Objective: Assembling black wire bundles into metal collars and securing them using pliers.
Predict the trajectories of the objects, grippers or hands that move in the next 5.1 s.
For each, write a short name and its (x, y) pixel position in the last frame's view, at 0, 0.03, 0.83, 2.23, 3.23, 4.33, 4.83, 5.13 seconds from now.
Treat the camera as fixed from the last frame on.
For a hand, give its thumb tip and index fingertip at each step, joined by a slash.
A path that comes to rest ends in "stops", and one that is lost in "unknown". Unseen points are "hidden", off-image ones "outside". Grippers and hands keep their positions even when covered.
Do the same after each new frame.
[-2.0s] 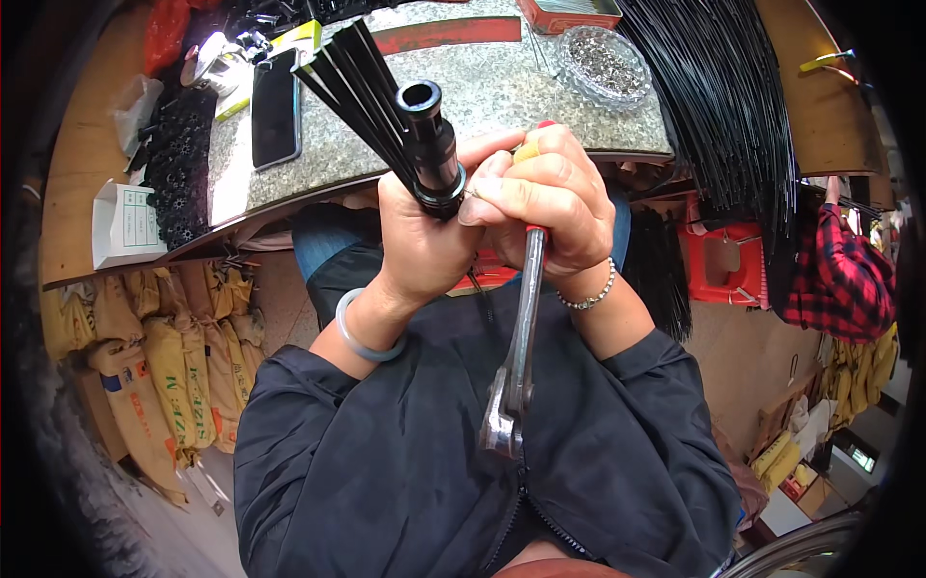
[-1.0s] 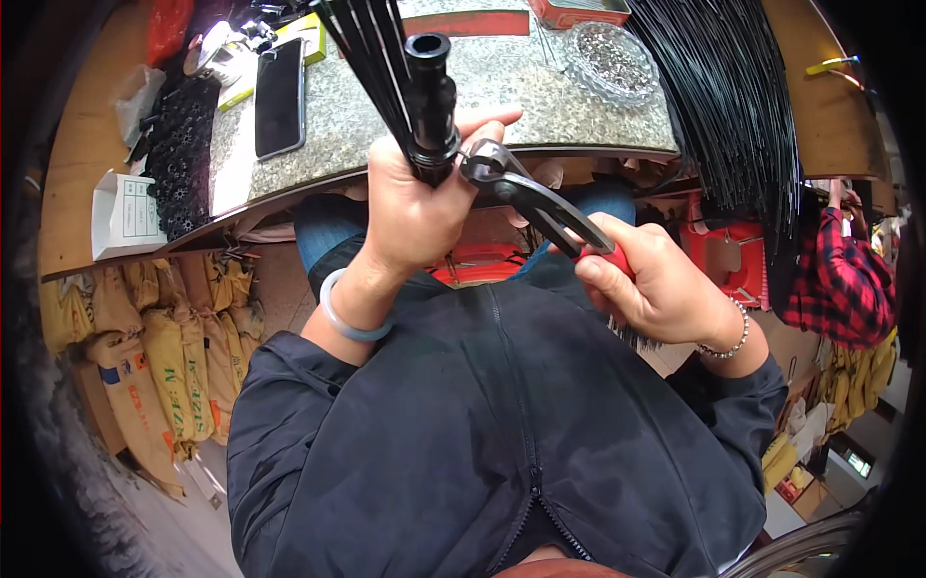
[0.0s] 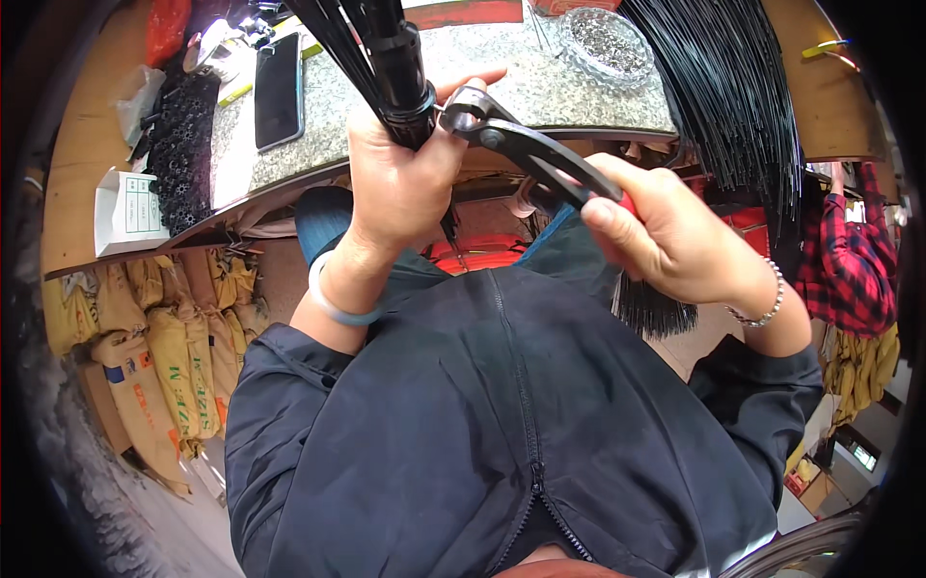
red-handled pliers: (550, 162) (558, 163) (550, 97) stops
black rib bundle with tubular collar: (388, 84) (390, 86) (268, 180) (520, 179) (500, 166) (511, 177) (513, 181) (517, 185)
round black notched cap: hidden hidden hidden hidden outside (527, 47) (520, 58) (528, 76)
left hand: (479, 96)/(490, 72) (478, 99)/(488, 75) (246, 114)/(288, 71) (199, 158)/(189, 154) outside (504, 80)/(523, 22) (500, 93)/(520, 35) (501, 112)/outside
right hand: (586, 210)/(574, 200) (590, 208)/(590, 210) (497, 320)/(475, 265) (685, 90)/(636, 85) (496, 131)/(510, 134) (491, 125)/(497, 119) (540, 121)/(501, 116) (546, 127)/(485, 113)

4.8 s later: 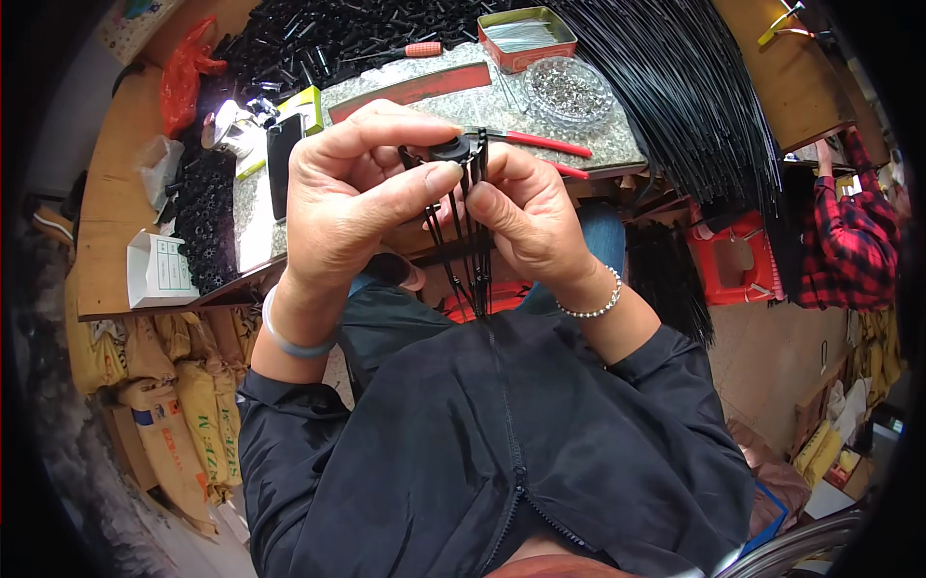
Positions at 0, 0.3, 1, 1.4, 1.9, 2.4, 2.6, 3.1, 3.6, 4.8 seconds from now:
red-handled pliers: (531, 150) (531, 150) (531, 150) (531, 150) (531, 150) (531, 150) (531, 150) (518, 148) (505, 146) (531, 261)
black rib bundle with tubular collar: (466, 243) (469, 245) (483, 245) (487, 248) (465, 224) (428, 183) (430, 191) (414, 221) (366, 206) (395, 203)
round black notched cap: (453, 149) (461, 162) (456, 148) (448, 150) (450, 155) (422, 145) (420, 165) (408, 201) (357, 186) (385, 181)
left hand: (443, 179)/(449, 131) (444, 195)/(447, 91) (464, 172)/(471, 126) (467, 178)/(470, 115) (483, 180)/(489, 82) (460, 144)/(413, 35) (493, 158)/(492, 102) (452, 170)/(464, 135) (392, 153)/(416, 138) (430, 146)/(457, 136)
right hand: (484, 191)/(458, 190) (487, 195)/(445, 189) (462, 204)/(471, 194) (468, 211)/(472, 196) (471, 209)/(440, 247) (434, 197)/(447, 180) (432, 225)/(426, 196) (427, 219)/(443, 181) (534, 170)/(542, 161) (588, 352)/(570, 321)

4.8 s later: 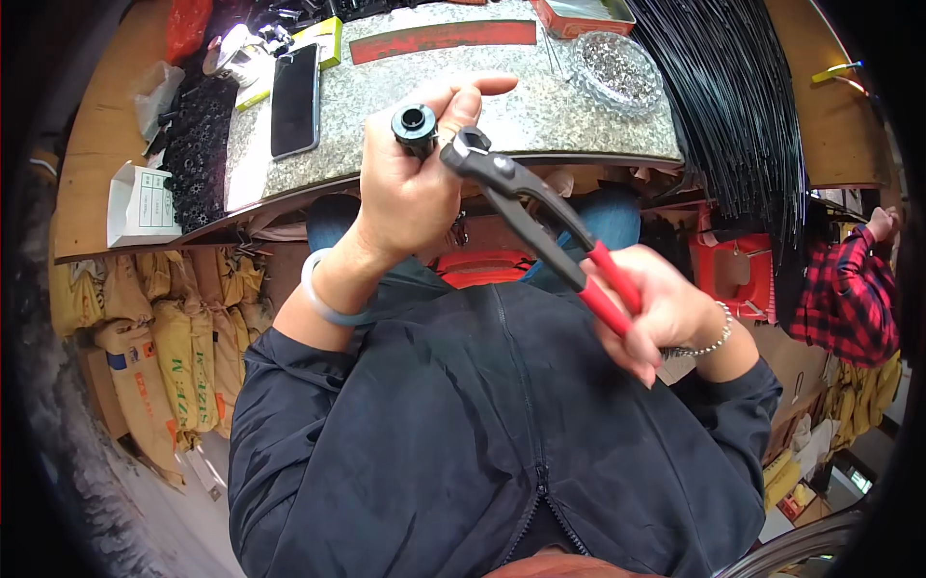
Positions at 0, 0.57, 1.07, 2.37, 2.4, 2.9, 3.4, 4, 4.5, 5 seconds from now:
red-handled pliers: (553, 238) (553, 210) (554, 262) (598, 66) (596, 65) (585, 219) (528, 286) (527, 300) (523, 300) (581, 66)
black rib bundle with tubular collar: (421, 150) (437, 169) (448, 182) (442, 170) (442, 171) (475, 168) (487, 189) (490, 199) (486, 198) (467, 183)
round black notched cap: (414, 123) (432, 143) (444, 157) (425, 145) (425, 144) (472, 145) (485, 165) (488, 176) (482, 175) (458, 159)
left hand: (477, 91)/(506, 88) (491, 118)/(519, 109) (501, 133)/(525, 117) (480, 118)/(502, 106) (481, 117)/(503, 106) (525, 126)/(543, 114) (545, 147)/(561, 123) (548, 148)/(569, 131) (545, 157)/(564, 130) (517, 133)/(538, 111)
right hand: (611, 353)/(595, 315) (589, 252)/(600, 190) (591, 367)/(552, 317) (626, 81)/(630, 76) (627, 82)/(629, 76) (571, 142)/(587, 122) (508, 203)/(534, 162) (511, 204)/(537, 179) (506, 204)/(532, 179) (541, 175)/(553, 122)

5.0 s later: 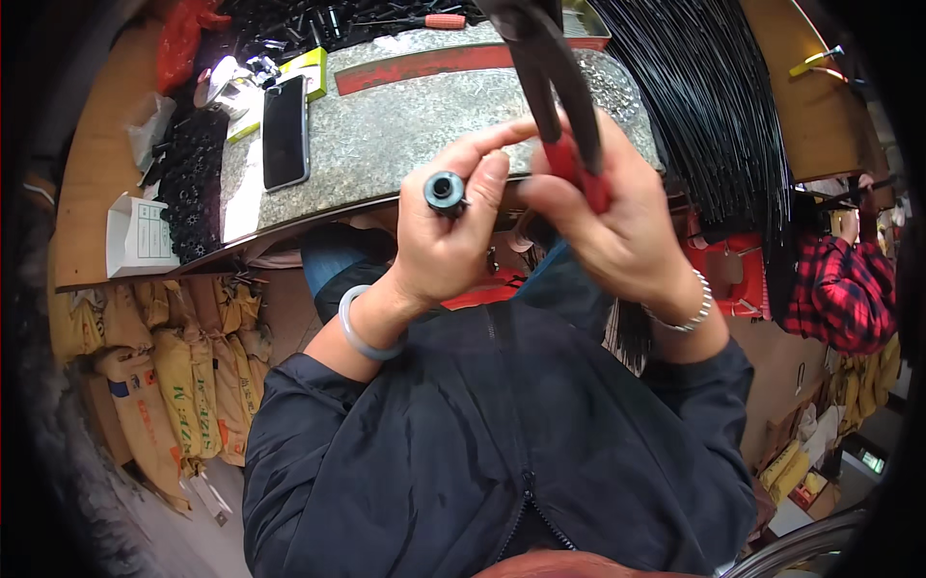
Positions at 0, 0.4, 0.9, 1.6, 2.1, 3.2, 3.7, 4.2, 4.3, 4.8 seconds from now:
red-handled pliers: (557, 94) (548, 228) (541, 215) (557, 131) (539, 128) stops
black rib bundle with tubular collar: (453, 214) (428, 192) (428, 181) (397, 204) (546, 192) (412, 329) (400, 347) (403, 379) (404, 385) (408, 415)
round black notched cap: (444, 191) (420, 167) (423, 156) (320, 106) (655, 99) hidden hidden hidden hidden hidden
left hand: (499, 164)/(519, 139) (478, 134)/(499, 108) (476, 131)/(500, 125) (415, 76)/(448, 62) (496, 285)/(424, 166) (432, 412)/(421, 399) (410, 424)/(404, 411) (441, 423)/(439, 419) (434, 425)/(436, 422) (409, 433)/(412, 429)
right hand: (522, 205)/(533, 151) (586, 281)/(558, 242) (579, 257)/(586, 264) (577, 177)/(579, 151) (505, 223)/(504, 222) (443, 228)/(434, 219) (449, 244)/(441, 236) stops

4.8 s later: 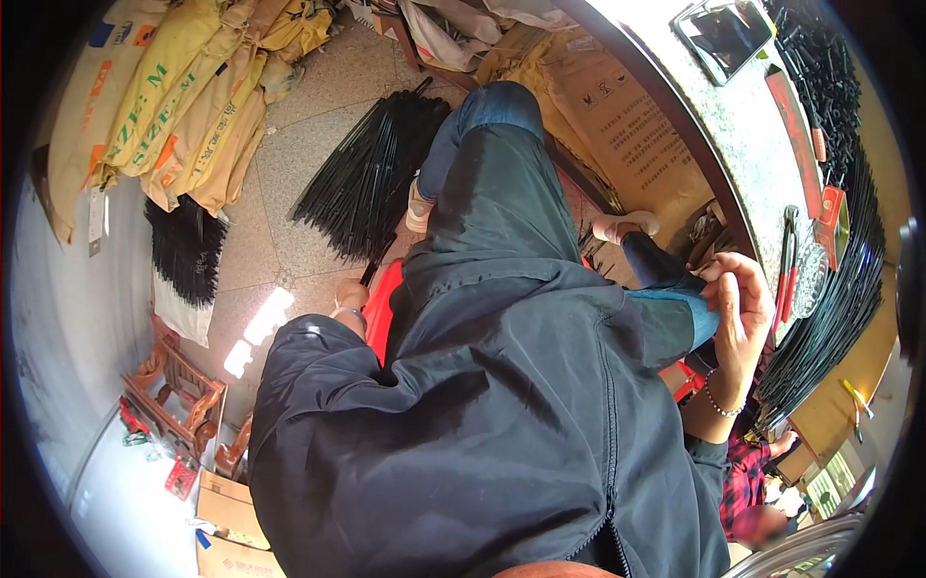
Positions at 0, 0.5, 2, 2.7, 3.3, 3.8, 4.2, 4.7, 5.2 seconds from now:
black rib bundle with tubular collar: (370, 272) (365, 247) (355, 225) (395, 151) hidden hidden hidden hidden hidden
loose bundle of black ribs: hidden hidden hidden hidden hidden hidden (836, 316) (843, 328) (860, 383)
left hand: (360, 290)/(364, 288) (348, 281)/(351, 277) (347, 273)/(341, 259) (444, 169)/(441, 151) (740, 304)/(753, 307) (749, 274)/(761, 273) (737, 272)/(750, 275) (730, 272)/(744, 277) (739, 296)/(750, 296)
right hand: (722, 275)/(719, 257) (720, 275)/(716, 258) (707, 282)/(701, 268) (728, 314)/(725, 298) (817, 352)/(815, 355) (833, 318)/(834, 325) (831, 325)/(832, 325) (841, 331)/(837, 338) (856, 393)/(856, 393)

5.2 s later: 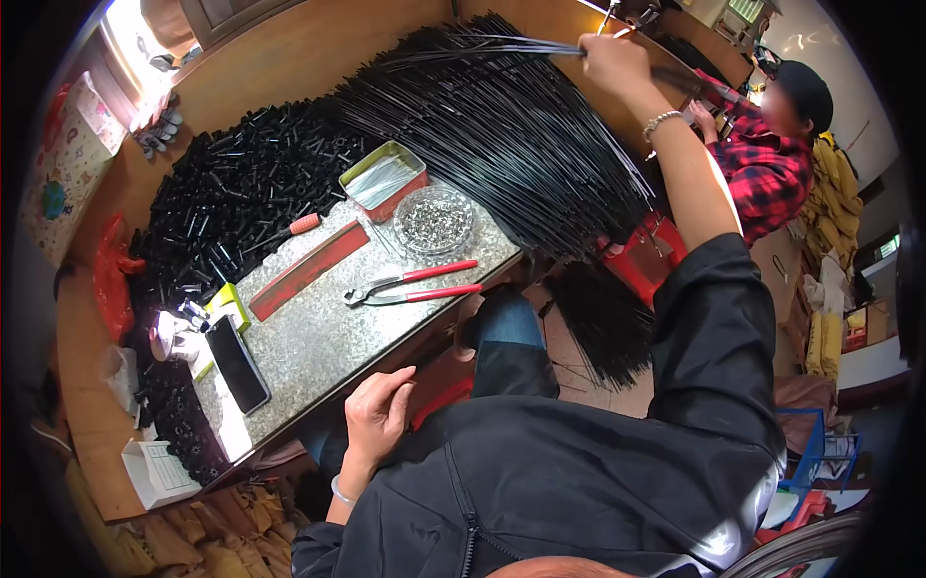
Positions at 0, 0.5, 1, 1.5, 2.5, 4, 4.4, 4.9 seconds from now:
loose bundle of black ribs: (572, 51) (575, 36) (372, 88) (263, 224) (332, 242) (377, 374) stops
thin silver tie wire: hidden hidden hidden hidden hidden hidden (366, 169) (316, 248)
left hand: (406, 387)/(408, 372) (414, 357)/(411, 329) (449, 159)/(332, 84) (268, 223)/(256, 170) (336, 280)/(340, 267) (378, 370)/(413, 347) (379, 367)/(411, 344) (371, 368)/(411, 344)
right hand: (584, 56)/(589, 53) (621, 55)/(612, 42) (525, 93)/(514, 78) (437, 315)/(418, 302) (478, 352)/(479, 369) (385, 183)/(387, 175) (370, 171)/(373, 165) (321, 241)/(324, 235)

